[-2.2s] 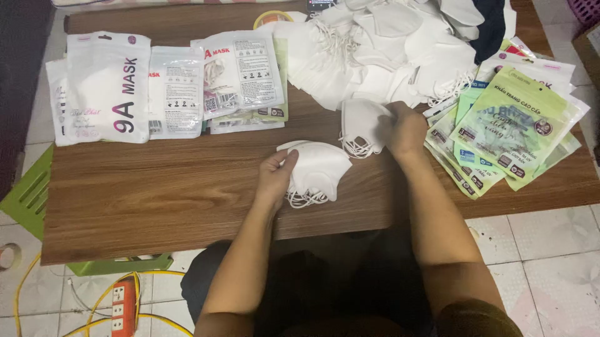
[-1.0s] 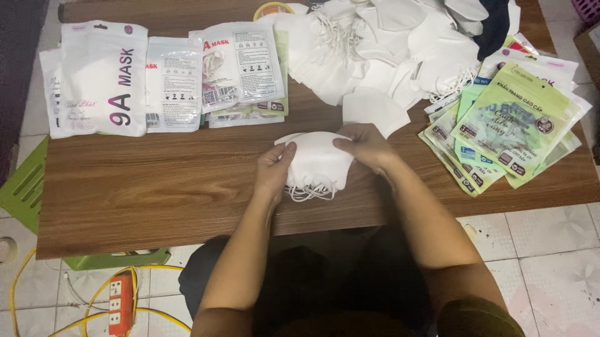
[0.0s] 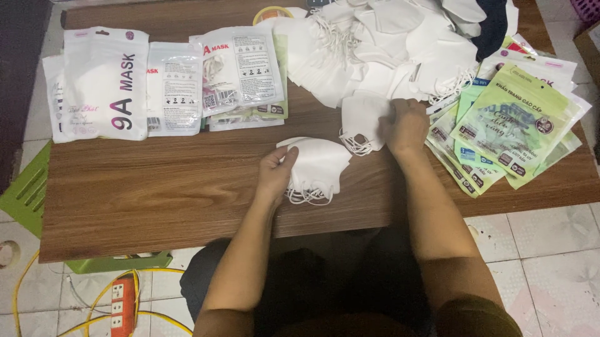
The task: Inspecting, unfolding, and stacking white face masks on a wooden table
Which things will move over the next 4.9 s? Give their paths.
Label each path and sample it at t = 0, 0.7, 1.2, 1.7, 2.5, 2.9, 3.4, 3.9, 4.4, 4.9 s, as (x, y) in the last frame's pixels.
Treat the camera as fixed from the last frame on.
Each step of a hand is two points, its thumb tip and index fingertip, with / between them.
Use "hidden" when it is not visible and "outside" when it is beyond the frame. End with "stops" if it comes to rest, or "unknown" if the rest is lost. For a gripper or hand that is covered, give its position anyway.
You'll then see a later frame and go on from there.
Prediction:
stack of white face masks: (314, 168) (313, 169) (311, 169) (310, 167) (310, 172) (304, 171) (281, 170) (261, 154) (300, 165) (301, 165)
white face mask: (365, 118) (365, 118) (367, 120) (373, 127) (308, 186) (302, 177) (275, 174) (253, 150) (301, 163) (301, 164)
white face mask: hidden hidden hidden hidden (371, 130) (371, 130) (371, 130) (371, 130) (371, 130) (361, 124)
left hand: (297, 149)/(299, 147) (296, 150)/(298, 148) (294, 149)/(295, 145) (287, 149)/(291, 145) (282, 149)/(285, 142) (285, 150)/(288, 142) (269, 162)/(278, 147) (233, 150)/(232, 134) (287, 151)/(289, 142) (292, 153)/(293, 144)
right hand: (386, 119)/(394, 103) (387, 118)/(393, 108) (383, 123)/(389, 117) (393, 122)/(396, 111) (342, 148)/(340, 143) (322, 156)/(329, 145) (309, 123)/(308, 122) (296, 166)/(300, 147) (378, 124)/(382, 105) (378, 123)/(382, 111)

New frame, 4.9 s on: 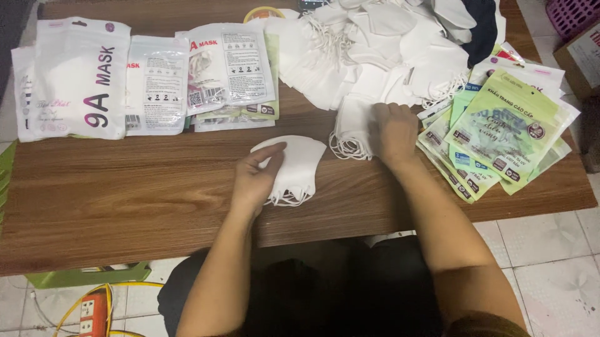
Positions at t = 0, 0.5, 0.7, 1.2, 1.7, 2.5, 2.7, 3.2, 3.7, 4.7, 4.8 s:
stack of white face masks: (293, 168) (280, 163) (291, 170) (300, 174) (301, 173) (291, 170) (301, 173) (305, 177) (299, 174) stops
white face mask: (295, 163) (282, 159) hidden hidden hidden hidden hidden hidden hidden hidden hidden
white face mask: (359, 122) (336, 139) (317, 165) (305, 168) (305, 169) hidden hidden hidden hidden hidden hidden
white face mask: hidden hidden (368, 119) (368, 119) (368, 119) (333, 150) (313, 169) (310, 175) (302, 169) stops
left hand: (283, 155)/(285, 146) (278, 146)/(279, 141) (288, 149)/(286, 146) (287, 151)/(290, 150) (285, 150)/(287, 148) (280, 147)/(283, 145) (288, 150)/(292, 148) (289, 152)/(295, 153) (286, 153)/(290, 151) stops
right hand: (373, 127)/(377, 114) (350, 128)/(350, 122) (324, 150)/(322, 143) (321, 143)/(321, 136) (364, 132)/(373, 107) (343, 136)/(347, 125) (328, 146)/(327, 140) (320, 154)/(320, 150) (362, 126)/(362, 117) (372, 118)/(376, 110) (375, 118)/(381, 109)

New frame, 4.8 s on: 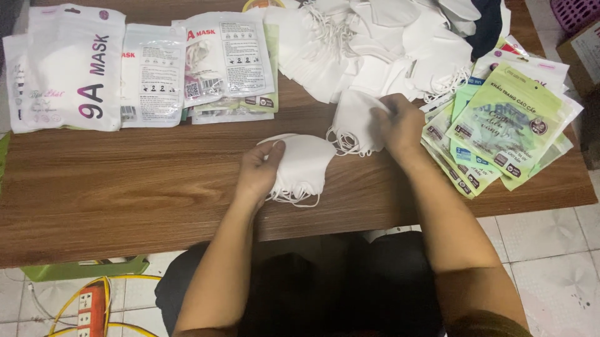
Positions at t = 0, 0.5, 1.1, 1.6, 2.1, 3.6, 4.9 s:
white face mask: (359, 120) (356, 114) (310, 166) (310, 168) (308, 166) hidden hidden
white face mask: hidden hidden (368, 112) (368, 112) (368, 112) (317, 163) (313, 166)
right hand: (376, 111)/(382, 103) (379, 102)/(374, 98) (323, 144)/(324, 138) (319, 146)/(316, 143) (356, 121)/(364, 108) (325, 141)/(325, 135) (371, 122)/(372, 99)

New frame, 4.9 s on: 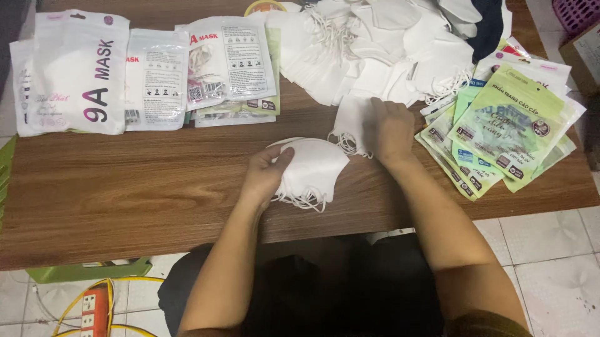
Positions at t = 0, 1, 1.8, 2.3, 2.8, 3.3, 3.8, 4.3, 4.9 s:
white face mask: (357, 121) (321, 166) (315, 171) (317, 169) (312, 166) (306, 161) hidden hidden hidden
white face mask: hidden (371, 117) (371, 117) (371, 117) (362, 123) (349, 119) (319, 170) (317, 171) (306, 163)
left hand: (291, 149)/(294, 146) (293, 147)/(295, 144) (299, 151)/(301, 146) (298, 150)/(298, 145) (294, 151)/(296, 141) (289, 144)/(292, 137) (301, 148)/(305, 143) (304, 153)/(308, 147) (298, 159)/(284, 116)
right hand: (372, 123)/(372, 101) (327, 148)/(329, 143) (322, 153)/(322, 147) (372, 128)/(380, 103) (376, 122)/(383, 106) (374, 107)/(377, 102) (328, 153)/(330, 145) (321, 157)/(324, 149) (320, 156)/(322, 143)

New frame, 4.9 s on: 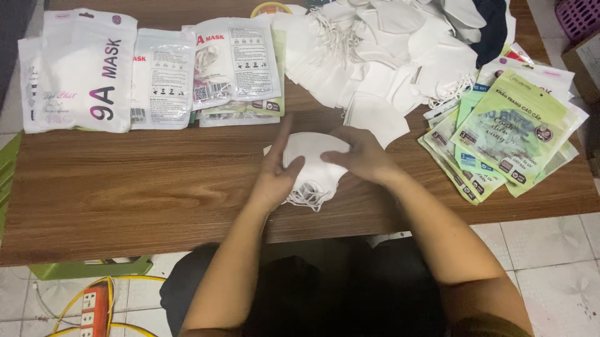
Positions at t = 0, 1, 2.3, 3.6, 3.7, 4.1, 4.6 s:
white face mask: (379, 119) (379, 119) (319, 168) (307, 167) (306, 166) (301, 163) hidden
white face mask: hidden hidden (375, 114) (361, 126) (361, 127) (363, 116) (321, 162)
left hand: (302, 160)/(288, 117) (290, 157)/(298, 143) (298, 149)/(298, 144) (288, 147)/(291, 144) (288, 148)/(291, 145) (283, 145)/(287, 143) (290, 145)/(293, 143)
right hand: (323, 158)/(325, 145) (384, 128)/(386, 115) (333, 144)/(328, 137) (383, 128)/(381, 114) (378, 127)/(374, 118) (391, 102)/(393, 101) (333, 140)/(331, 136)

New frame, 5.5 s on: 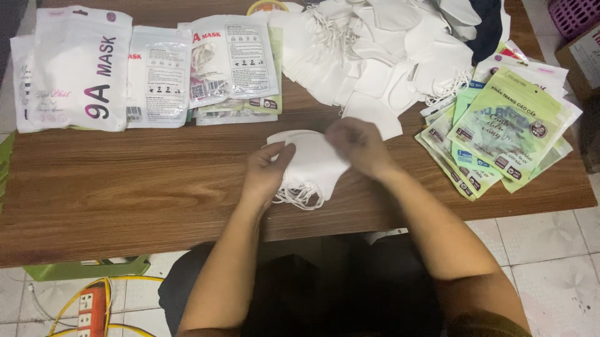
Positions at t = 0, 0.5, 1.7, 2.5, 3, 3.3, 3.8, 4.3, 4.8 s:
white face mask: (374, 113) (374, 113) (357, 128) (326, 162) (310, 165) (308, 166) (308, 168) (298, 164) hidden
white face mask: hidden hidden hidden (366, 117) (366, 117) (366, 117) (356, 125) (362, 106) (326, 160)
right hand: (326, 140)/(323, 135) (371, 131)/(383, 106) (372, 130)/(380, 116) (338, 150)/(331, 135) (318, 155)/(322, 145) (314, 156)/(319, 146) (366, 133)/(379, 111) (382, 102)/(386, 99) (333, 141)/(333, 135)

